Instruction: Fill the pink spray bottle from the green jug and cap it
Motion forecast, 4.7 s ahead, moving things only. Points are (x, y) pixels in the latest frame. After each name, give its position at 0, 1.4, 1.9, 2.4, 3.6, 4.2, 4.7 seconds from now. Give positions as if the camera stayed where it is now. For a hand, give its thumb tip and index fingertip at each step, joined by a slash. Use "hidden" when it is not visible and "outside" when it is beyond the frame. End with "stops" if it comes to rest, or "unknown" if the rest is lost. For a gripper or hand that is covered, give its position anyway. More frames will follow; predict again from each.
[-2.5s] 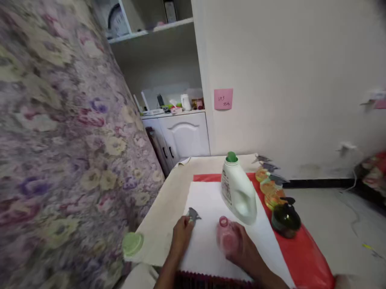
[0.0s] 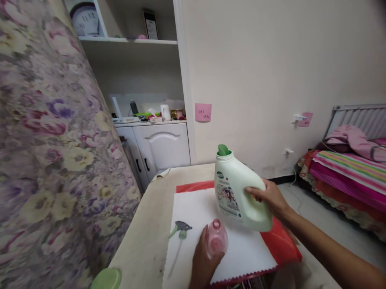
pale green detergent jug: (241, 193) (281, 236) (281, 234) (281, 237) (281, 234) stops
translucent pink bottle: (217, 238) (217, 240) (216, 240) (217, 246) stops
left hand: (218, 252)/(207, 227) (216, 234)/(213, 219) (221, 226)/(223, 220) (222, 233)/(222, 225) stops
right hand: (246, 189)/(249, 186) (275, 228)/(257, 209) (276, 229)/(254, 209) (274, 233)/(254, 212) (276, 228)/(252, 211) stops

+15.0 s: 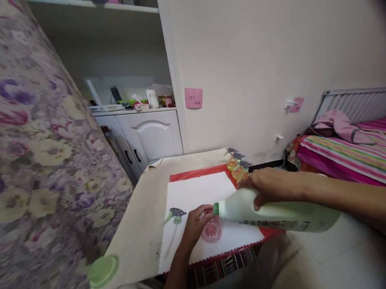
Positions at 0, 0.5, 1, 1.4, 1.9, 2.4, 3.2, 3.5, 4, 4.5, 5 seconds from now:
right hand: (259, 210)/(244, 195) (258, 208)/(244, 194) (258, 209)/(244, 194) (258, 208)/(244, 194) (253, 205)/(243, 194) stops

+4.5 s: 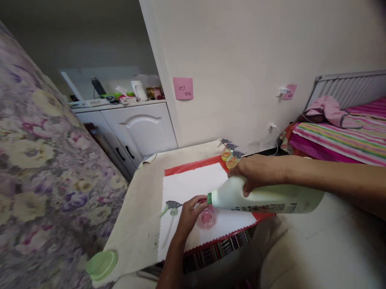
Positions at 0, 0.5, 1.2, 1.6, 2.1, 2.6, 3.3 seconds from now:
pale green detergent jug: (258, 195) (258, 195) (258, 195) (259, 195) (259, 195) (261, 198) (249, 192)
right hand: (243, 194)/(233, 183) (243, 194)/(234, 184) (246, 195)/(234, 184) (247, 194)/(235, 184) (248, 193)/(235, 185) (251, 196)/(238, 185) (249, 182)/(239, 164)

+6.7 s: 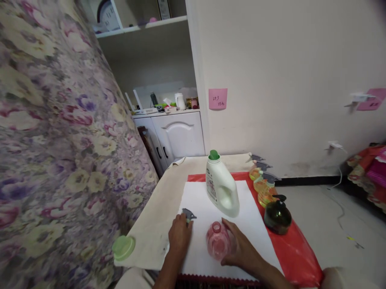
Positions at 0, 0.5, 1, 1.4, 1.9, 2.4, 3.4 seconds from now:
translucent pink bottle: (218, 240) (218, 240) (218, 239) (219, 241) (220, 241) (221, 243) (225, 249)
grey and green spray head with tube: (188, 215) (185, 201) (198, 195) (213, 213) (215, 217) (214, 220) (220, 218)
left hand: (191, 222)/(190, 220) (187, 208)/(187, 206) (206, 204)/(199, 195) (218, 225)/(214, 215) (219, 228)/(217, 218) (221, 229)/(219, 217) (220, 229)/(218, 214)
right hand: (225, 267)/(223, 221) (224, 263)/(220, 224) (223, 264)/(219, 224) (223, 261)/(219, 224) (223, 261)/(220, 225) (221, 258)/(219, 226) (224, 259)/(223, 234)

